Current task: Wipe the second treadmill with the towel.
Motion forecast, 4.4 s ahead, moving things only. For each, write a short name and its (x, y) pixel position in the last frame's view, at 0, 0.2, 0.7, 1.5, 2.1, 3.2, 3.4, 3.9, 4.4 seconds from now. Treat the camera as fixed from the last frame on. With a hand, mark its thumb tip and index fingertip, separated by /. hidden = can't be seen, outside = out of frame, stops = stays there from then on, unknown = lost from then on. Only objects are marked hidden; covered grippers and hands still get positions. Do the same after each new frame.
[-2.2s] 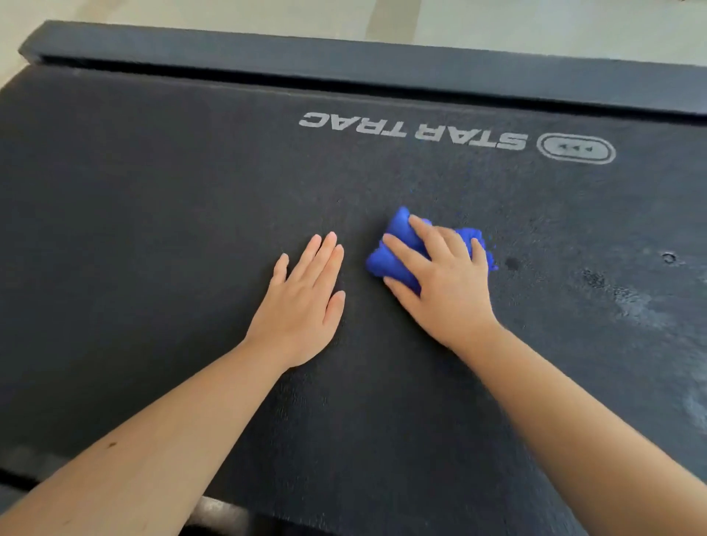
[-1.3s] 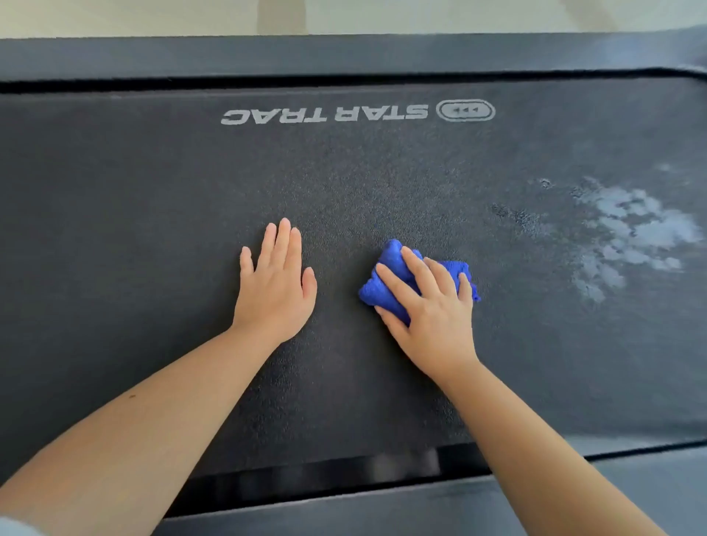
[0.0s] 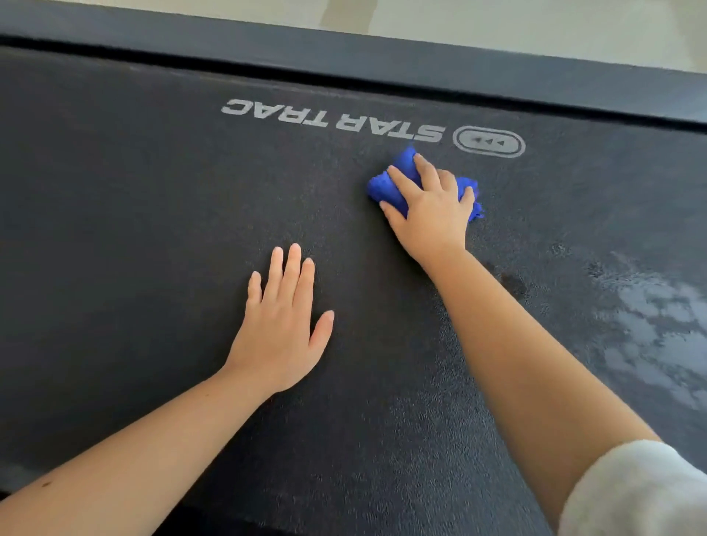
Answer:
blue towel: (421, 186) (405, 301) (439, 210) (432, 361) (503, 409) (705, 472) (597, 466) (700, 486) (530, 329)
left hand: (327, 307)/(302, 267) (326, 308)/(302, 271) (329, 307)/(306, 256) (330, 314)/(317, 262) (389, 358)/(386, 304) (457, 367)/(444, 305) (455, 367)/(443, 304) (457, 363)/(445, 303) (440, 321)/(426, 264)
right hand: (383, 203)/(391, 171) (369, 323)/(371, 284) (402, 230)/(409, 197) (391, 394)/(393, 339) (463, 437)/(467, 381) (646, 477)/(658, 423) (540, 474)/(553, 418) (633, 480)/(647, 430) (488, 354)/(486, 312)

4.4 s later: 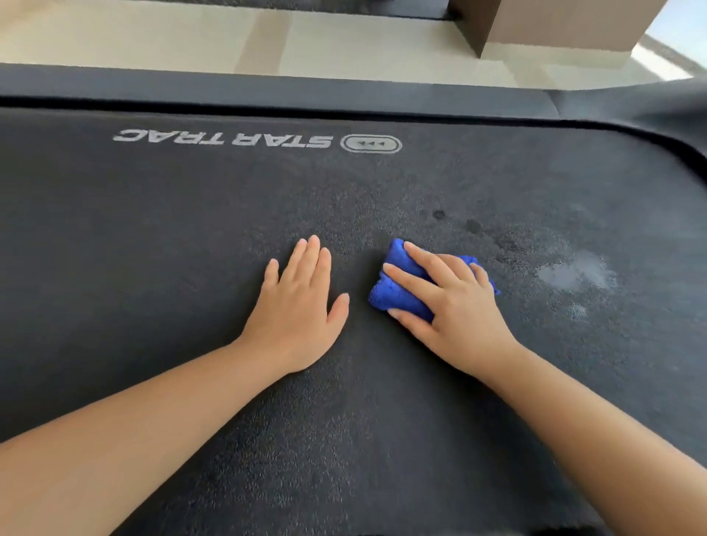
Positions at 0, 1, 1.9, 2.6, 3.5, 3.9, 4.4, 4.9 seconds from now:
blue towel: (424, 279) (428, 200) (435, 265) (375, 144) (412, 280) (453, 240) (439, 154) (446, 179)
left hand: (344, 289)/(324, 240) (346, 291)/(327, 238) (346, 280)/(323, 235) (341, 234)/(316, 202) (330, 250)/(314, 214) (391, 221)/(375, 186) (405, 213)/(376, 180) (413, 208)/(378, 183)
right hand: (391, 308)/(387, 275) (394, 214)/(399, 181) (401, 289)/(397, 259) (349, 156)/(347, 131) (379, 306)/(378, 275) (426, 267)/(418, 242) (413, 165)/(412, 139) (422, 198)/(416, 178)

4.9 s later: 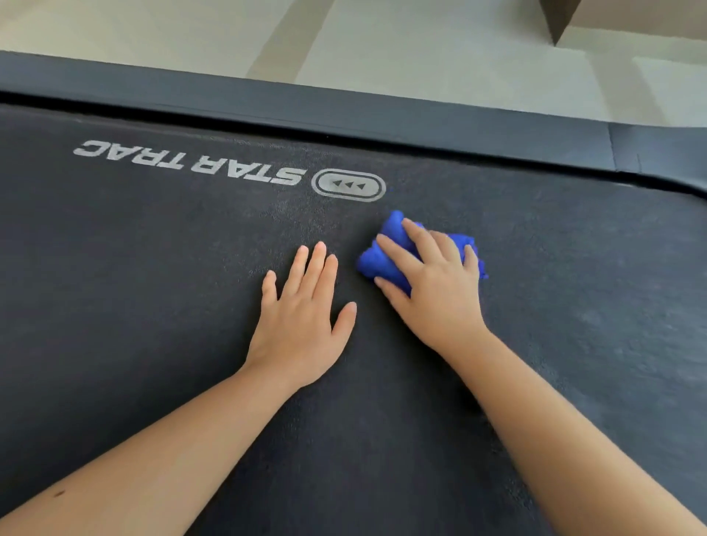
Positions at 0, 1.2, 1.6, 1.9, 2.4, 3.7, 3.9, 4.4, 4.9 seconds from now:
blue towel: (418, 252) (506, 262) (476, 450) (531, 336) (554, 409) outside outside outside outside
left hand: (349, 301)/(331, 247) (348, 296)/(329, 248) (358, 324)/(338, 278) (393, 389)/(383, 329) (399, 392)/(383, 333) (484, 438)/(469, 369) (492, 440)/(472, 368) (487, 443)/(467, 369) (477, 435)/(455, 375)
right hand: (380, 274)/(386, 241) (462, 278)/(469, 241) (430, 484)/(421, 417) (485, 361)/(488, 320) (509, 436)/(511, 376) outside/(657, 515) outside outside outside

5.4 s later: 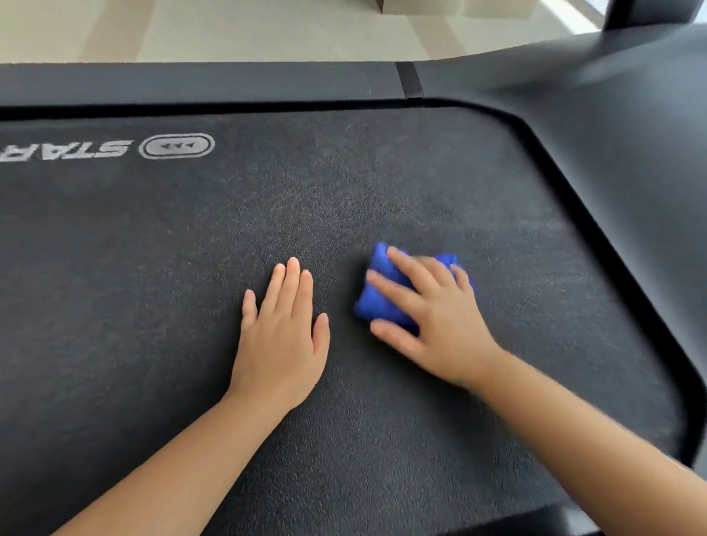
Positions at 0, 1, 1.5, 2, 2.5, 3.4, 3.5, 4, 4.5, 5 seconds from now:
blue towel: (407, 287) (369, 236) (331, 137) (373, 135) (394, 215) (400, 324) (404, 316) (432, 249) (393, 150) (418, 179)
left hand: (321, 315)/(301, 283) (300, 250)/(280, 207) (301, 253)/(281, 223) (302, 253)/(281, 222) (299, 252)/(279, 211) (312, 268)/(309, 225) (312, 263)/(309, 220) (366, 234)/(350, 196) (370, 234)/(348, 205) (376, 234)/(351, 197)
right hand: (370, 319)/(372, 278) (339, 259)/(336, 235) (297, 143)/(302, 122) (343, 139)/(352, 120) (359, 223)/(371, 208) (350, 332)/(373, 299) (363, 335)/(376, 295) (400, 272)/(396, 244) (364, 163)/(364, 135) (389, 201)/(388, 174)

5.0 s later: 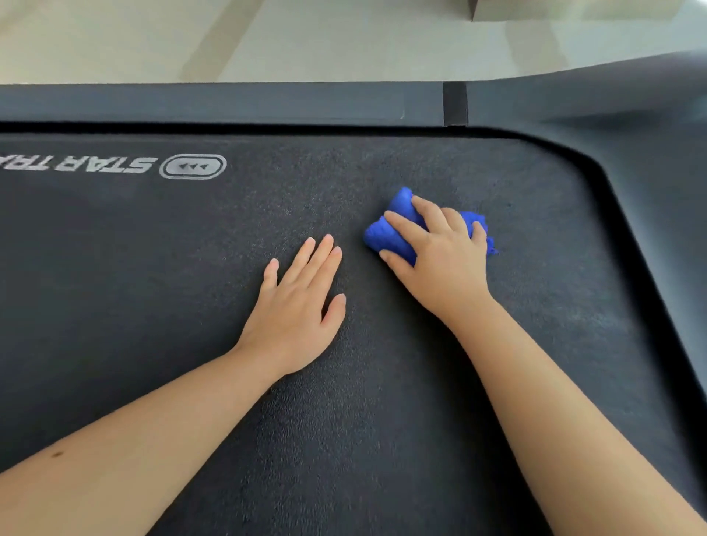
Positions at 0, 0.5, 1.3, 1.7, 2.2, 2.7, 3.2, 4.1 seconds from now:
blue towel: (425, 229) (467, 160) (519, 182) (537, 189) (478, 306) (498, 275) (516, 336) (531, 466)
left hand: (341, 295)/(338, 242) (341, 292)/(335, 250) (341, 293)/(333, 252) (341, 292)/(333, 250) (342, 294)/(335, 251) (341, 289)/(336, 242) (322, 319)/(323, 271) (273, 358)/(286, 304)
right hand: (385, 250)/(392, 218) (430, 169)/(441, 140) (477, 192)/(490, 162) (497, 200)/(509, 169) (435, 324)/(442, 290) (449, 291)/(463, 254) (464, 346)/(483, 302) (471, 459)/(504, 409)

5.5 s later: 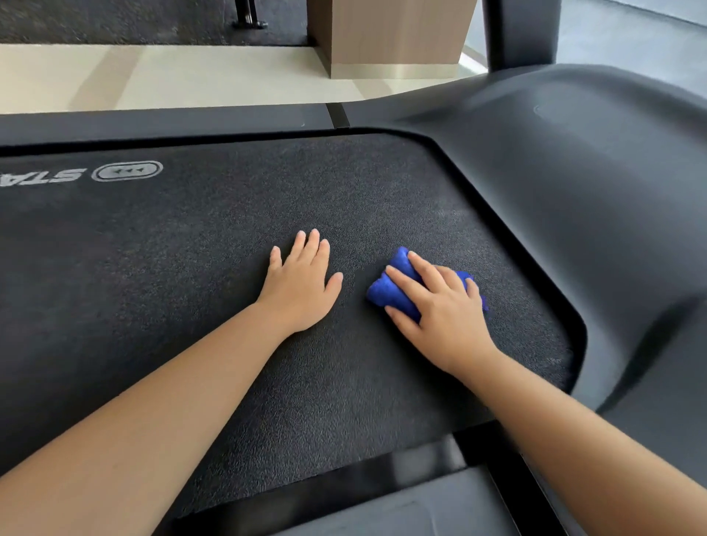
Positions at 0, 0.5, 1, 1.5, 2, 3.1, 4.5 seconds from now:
blue towel: (421, 286) (418, 199) (422, 189) (425, 168) (440, 213) (488, 273) (383, 351)
left hand: (337, 271)/(323, 235) (362, 233)/(343, 200) (368, 226)/(345, 197) (368, 224)/(345, 196) (368, 226)/(344, 200) (357, 248)/(339, 217) (308, 318)/(299, 271)
right hand: (389, 312)/(390, 284) (392, 213)/(393, 185) (397, 201)/(399, 186) (406, 179)/(409, 157) (420, 224)/(416, 209) (464, 291)/(463, 266) (342, 384)/(345, 338)

